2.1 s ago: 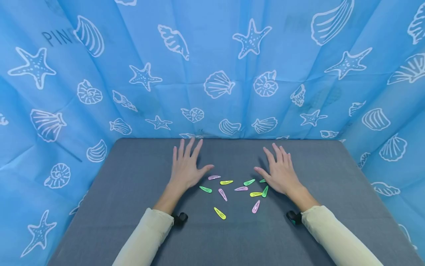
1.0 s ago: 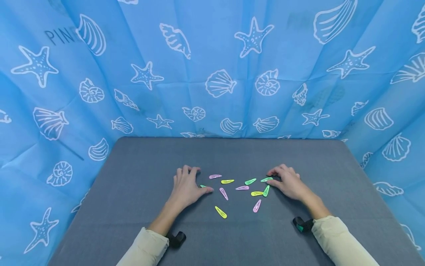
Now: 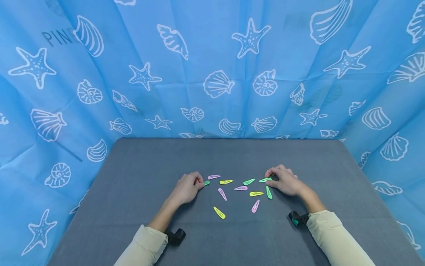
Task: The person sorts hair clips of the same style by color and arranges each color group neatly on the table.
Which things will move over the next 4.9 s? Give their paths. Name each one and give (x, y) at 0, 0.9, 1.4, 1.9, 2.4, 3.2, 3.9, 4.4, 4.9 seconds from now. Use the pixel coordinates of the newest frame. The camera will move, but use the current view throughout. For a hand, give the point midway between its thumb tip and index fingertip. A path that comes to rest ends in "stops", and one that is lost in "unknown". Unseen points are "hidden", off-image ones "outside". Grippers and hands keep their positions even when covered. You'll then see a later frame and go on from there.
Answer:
green hair clip: (207, 183) (194, 152) stops
green hair clip: (266, 180) (265, 180) (266, 179) (266, 179) (264, 175) (236, 163) (208, 152) (201, 152) (201, 151)
left hand: (208, 184) (198, 151) stops
right hand: (270, 182) (269, 182) (269, 182) (273, 180) (271, 171) (239, 159) (212, 149) (205, 148) (205, 145)

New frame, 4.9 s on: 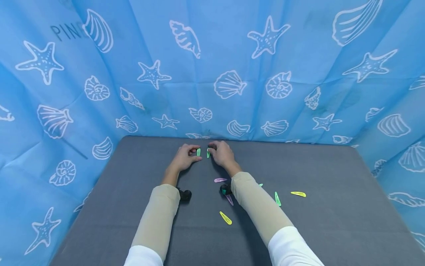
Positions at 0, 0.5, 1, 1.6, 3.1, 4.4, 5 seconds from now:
green hair clip: (261, 185) (261, 185) (261, 185) (261, 185) (254, 182) (221, 153) (219, 153)
right hand: (212, 147) (218, 146) (231, 160) (250, 176) (256, 182) (225, 151) (222, 150)

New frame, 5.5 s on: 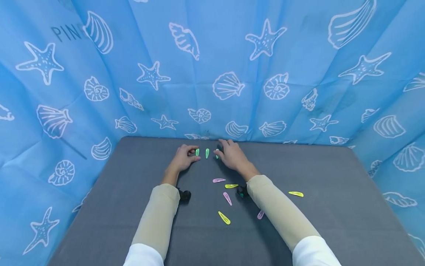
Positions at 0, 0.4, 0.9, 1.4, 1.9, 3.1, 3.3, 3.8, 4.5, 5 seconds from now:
green hair clip: (274, 193) (274, 193) (274, 193) (274, 193) (274, 193) (279, 191) (279, 191) (272, 182) (252, 165) (235, 158)
right hand: (221, 145) (218, 149) (220, 159) (237, 174) (262, 180) (283, 198) (282, 195) (276, 181) (256, 161) (239, 154)

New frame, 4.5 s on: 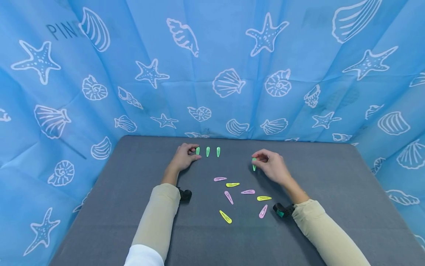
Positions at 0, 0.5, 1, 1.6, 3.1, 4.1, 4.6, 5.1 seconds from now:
green hair clip: (254, 164) (236, 157) (230, 152) stops
pink hair clip: (220, 179) (220, 179) (220, 179) (220, 179) (220, 179) (220, 179) (220, 177) (216, 170)
left hand: (204, 151) (204, 151) (204, 151) (204, 151) (214, 161) (223, 178) (226, 180) (221, 172)
right hand: (257, 160) (240, 152) (233, 148) (232, 148) (249, 172) (257, 192) stops

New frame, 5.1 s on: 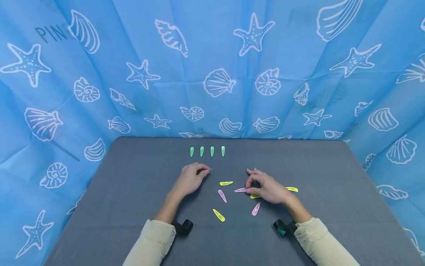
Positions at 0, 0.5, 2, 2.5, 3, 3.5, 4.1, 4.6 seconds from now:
pink hair clip: (210, 169) (191, 170) (189, 168) stops
pink hair clip: (240, 190) (240, 190) (239, 189) (240, 181) (235, 176) (214, 173) (200, 167) (200, 166)
left hand: (214, 171) (197, 164) stops
right hand: (252, 190) (252, 191) (248, 191) (249, 183) (242, 175) (216, 167) (204, 162) (203, 161)

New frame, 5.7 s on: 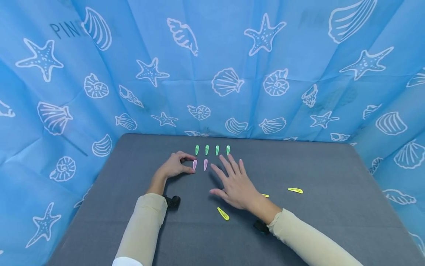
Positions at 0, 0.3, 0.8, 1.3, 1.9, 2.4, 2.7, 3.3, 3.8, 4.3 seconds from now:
pink hair clip: (227, 193) (227, 193) (227, 193) (226, 195) (224, 192) (220, 176) (218, 167) stops
right hand: (215, 178) (221, 185) (225, 194) (231, 197) (227, 193) (223, 172) (222, 163) (221, 161) (222, 160) (223, 169)

